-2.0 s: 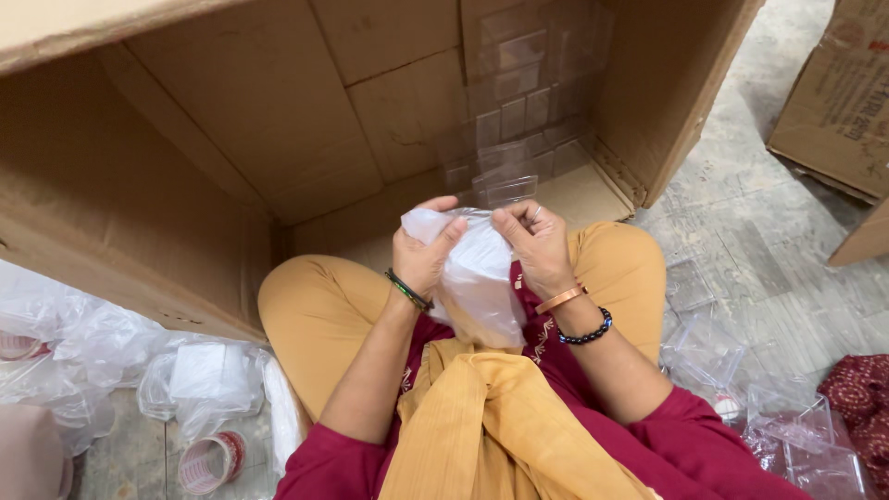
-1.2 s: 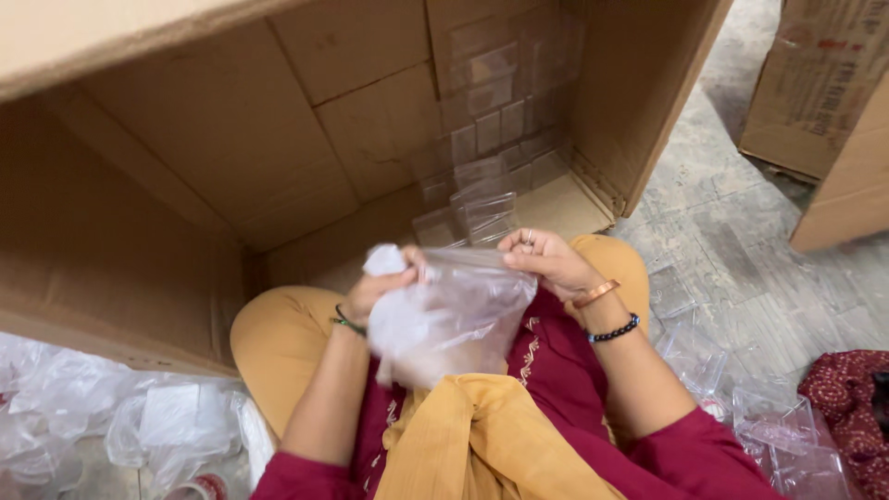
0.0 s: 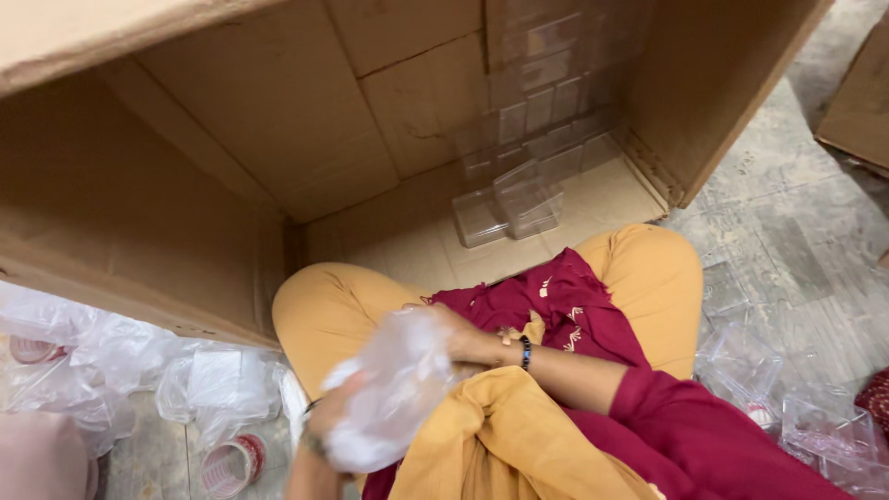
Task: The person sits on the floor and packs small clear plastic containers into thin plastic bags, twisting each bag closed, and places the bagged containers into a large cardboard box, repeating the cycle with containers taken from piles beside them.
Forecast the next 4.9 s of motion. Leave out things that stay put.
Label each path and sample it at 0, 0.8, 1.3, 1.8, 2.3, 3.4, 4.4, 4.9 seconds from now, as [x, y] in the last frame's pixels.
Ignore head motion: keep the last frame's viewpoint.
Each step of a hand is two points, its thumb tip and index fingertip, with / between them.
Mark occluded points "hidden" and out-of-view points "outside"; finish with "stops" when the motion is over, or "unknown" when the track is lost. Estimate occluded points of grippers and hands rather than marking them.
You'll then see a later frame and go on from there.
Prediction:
bunch of thin plastic bags: [368, 424] [256, 386] [475, 251] [481, 277] [476, 286] [411, 393] [227, 388] [468, 255]
clear plastic container: [524, 189] [524, 189] [524, 189] [524, 189] [500, 207] [403, 327] hidden hidden
clear plastic container: [532, 214] [532, 214] [532, 214] [532, 214] [532, 214] [532, 214] [514, 200] [490, 186]
left hand: [352, 386]/[385, 389] [230, 330]/[230, 324] [467, 211]/[460, 219] [474, 224]/[469, 238] [458, 202]/[461, 200] [395, 344]/[420, 333] [227, 331]/[213, 336] [461, 213]/[452, 225]
right hand: [410, 320]/[415, 323] [480, 223]/[517, 181] [501, 227]/[492, 194] [502, 215]/[501, 228] [511, 183]/[511, 183] [429, 290]/[428, 290] [505, 222]/[546, 179] [488, 220]/[476, 205]

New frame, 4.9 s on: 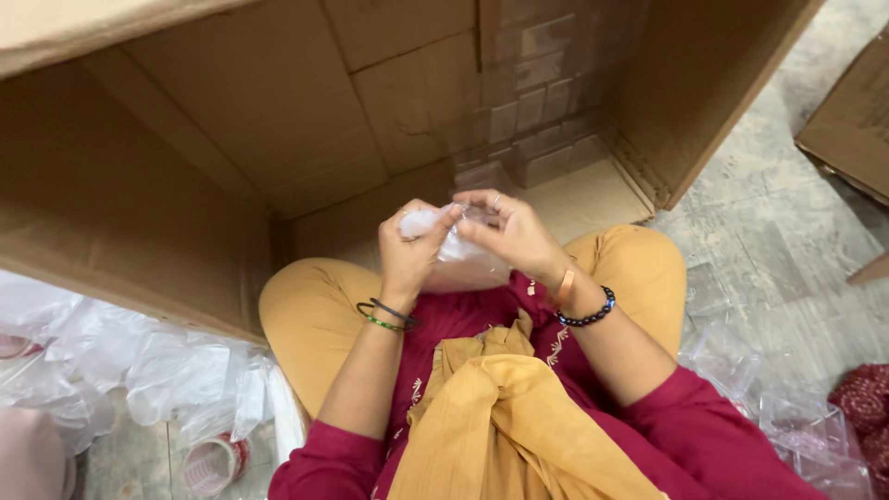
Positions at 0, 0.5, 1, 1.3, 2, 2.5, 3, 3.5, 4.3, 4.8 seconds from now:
bunch of thin plastic bags: [458, 253] [465, 257] [462, 272] [474, 268] [482, 305] [452, 272] [486, 278] [344, 418] [343, 271] [457, 257]
clear plastic container: [479, 181] [479, 181] [479, 181] [479, 181] [479, 181] [490, 193] [487, 231] [340, 351] hidden hidden
left hand: [452, 210]/[442, 223] [458, 213]/[450, 233] [452, 229]/[442, 227] [456, 223]/[450, 237] [452, 257]/[464, 275] [458, 192]/[464, 195] [452, 214]/[464, 216] [282, 363]/[332, 359] [302, 242]/[312, 224] [454, 220]/[441, 225]
right hand: [479, 218]/[467, 202] [481, 216]/[480, 218] [493, 222]/[490, 217] [493, 212]/[493, 222] [500, 249]/[499, 259] [498, 167]/[504, 160] [507, 193]/[507, 201] [435, 264]/[443, 256] [449, 236]/[443, 203] [479, 220]/[477, 214]

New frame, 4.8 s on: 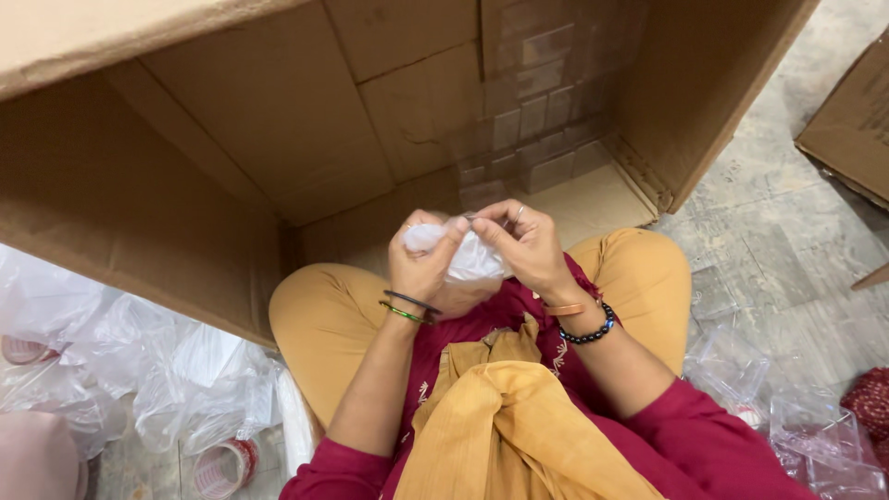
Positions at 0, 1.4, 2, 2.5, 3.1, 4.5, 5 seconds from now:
bunch of thin plastic bags: [463, 261] [473, 278] [364, 406] [184, 404] [445, 301] [478, 322] [501, 272]
clear plastic container: hidden [466, 245] [364, 299] [169, 370] hidden hidden hidden
clear plastic container: hidden hidden hidden [539, 41] [493, 196] [498, 204] [475, 192]
clear plastic container: hidden hidden hidden [539, 67] [496, 220] [505, 227] hidden
left hand: [459, 225]/[447, 231] [448, 203]/[464, 211] [324, 331]/[361, 336] [166, 371]/[192, 411] [446, 239]/[448, 237] [478, 259]/[491, 268] [474, 186]/[482, 188]
right hand: [483, 225]/[481, 219] [490, 217]/[486, 213] [474, 227]/[480, 215] [504, 67]/[558, 5] [499, 237]/[521, 189] [524, 249]/[522, 256] [502, 166]/[508, 157]

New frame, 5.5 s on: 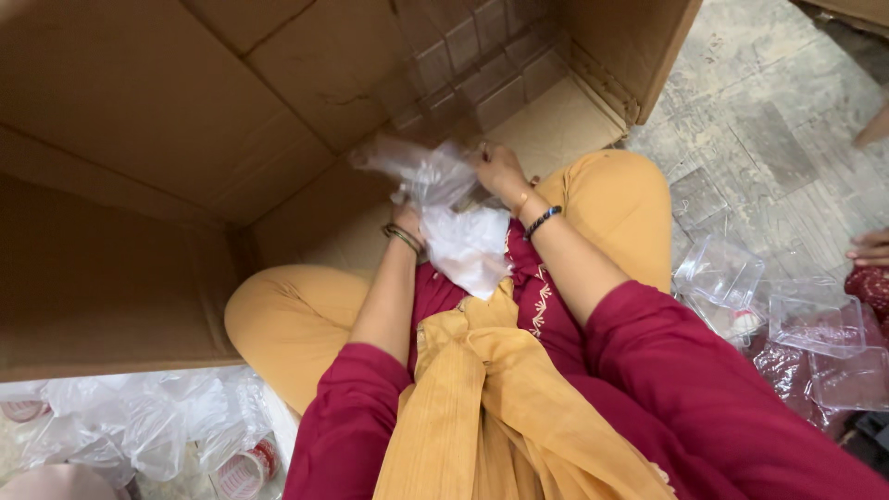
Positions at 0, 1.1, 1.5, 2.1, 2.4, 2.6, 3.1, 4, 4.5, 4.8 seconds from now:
bunch of thin plastic bags: [465, 247] [151, 440] [449, 264] [475, 258] [474, 265] [461, 252] [506, 267] [327, 403] [251, 406] [200, 407]
clear plastic container: hidden [468, 161] [472, 158] [472, 158] [472, 158] [466, 164] [500, 172] [328, 335] hidden hidden
left hand: [434, 175]/[436, 169] [159, 395]/[159, 395] [438, 180]/[435, 172] [486, 181]/[483, 200] [451, 199]/[465, 208] [436, 168]/[442, 167] [478, 172]/[505, 167] [286, 363]/[323, 362] [194, 403]/[136, 434] [218, 350]/[193, 349]
right hand: [462, 147]/[468, 162] [451, 192]/[475, 150] [461, 218]/[458, 191] [518, 175]/[518, 181] [518, 169]/[525, 190] [489, 134]/[494, 135] [556, 141]/[544, 150] [469, 159]/[470, 154] unknown

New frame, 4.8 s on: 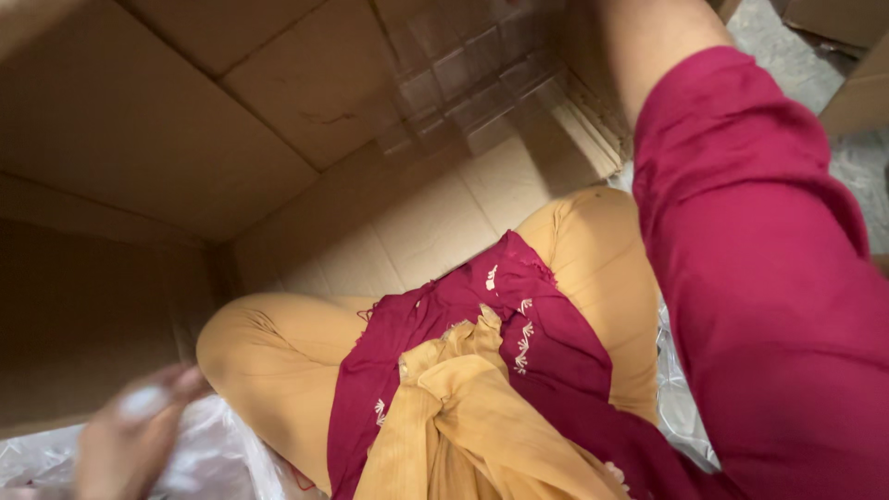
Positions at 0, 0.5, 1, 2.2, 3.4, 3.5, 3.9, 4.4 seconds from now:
bunch of thin plastic bags: [174, 437] [398, 315] [394, 324] [451, 303] [451, 262] [448, 274] [369, 413] [202, 473]
clear plastic container: hidden [444, 209] [456, 182] [456, 182] [440, 184] [436, 186] [401, 344] [112, 427]
clear plastic container: hidden [461, 233] [459, 215] [459, 215] [459, 215] [459, 215] [459, 215] [466, 200]
left hand: [192, 378]/[167, 375] [427, 243]/[427, 239] [403, 261]/[407, 251] [458, 231]/[460, 247] [420, 167]/[432, 165] [424, 181]/[440, 179] [371, 360]/[390, 357] [103, 424]/[129, 456]

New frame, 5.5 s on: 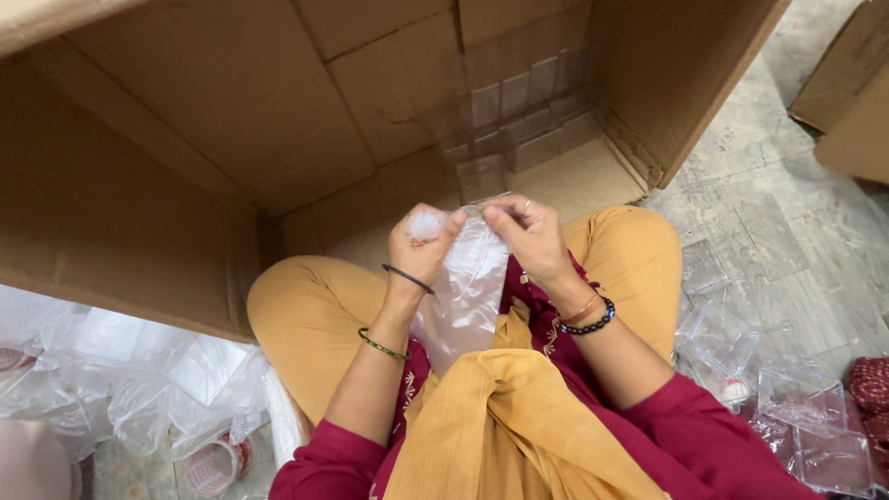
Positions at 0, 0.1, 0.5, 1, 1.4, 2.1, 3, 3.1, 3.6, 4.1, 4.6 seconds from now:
bunch of thin plastic bags: [458, 285] [459, 280] [430, 303] [473, 250] [475, 266] hidden [461, 196] [468, 192] [350, 204] [395, 198] [450, 213]
clear plastic container: [482, 179] [482, 179] [482, 179] [480, 185] [470, 215] hidden hidden hidden hidden hidden hidden
stack of clear plastic containers: [511, 94] [511, 94] [511, 94] [511, 94] [511, 94] [511, 94] [531, 84] [530, 85] [455, 156] [491, 150] [492, 146]
left hand: [458, 220]/[450, 221] [458, 223]/[449, 223] [414, 217]/[426, 233] [460, 168]/[472, 175] [440, 187]/[459, 189] [144, 364]/[134, 361] [492, 126]/[475, 117] [494, 121]/[476, 104] [453, 161]/[428, 113] [483, 157]/[479, 103] [485, 141]/[472, 98]
right hand: [490, 215]/[483, 212] [489, 209]/[485, 213] [500, 221]/[497, 221] [500, 161]/[498, 169] [486, 202]/[494, 195] [484, 212]/[493, 214] [564, 42]/[577, 26] [559, 41]/[569, 24] [501, 170]/[484, 171] [480, 203]/[511, 161] [527, 197]/[558, 163]

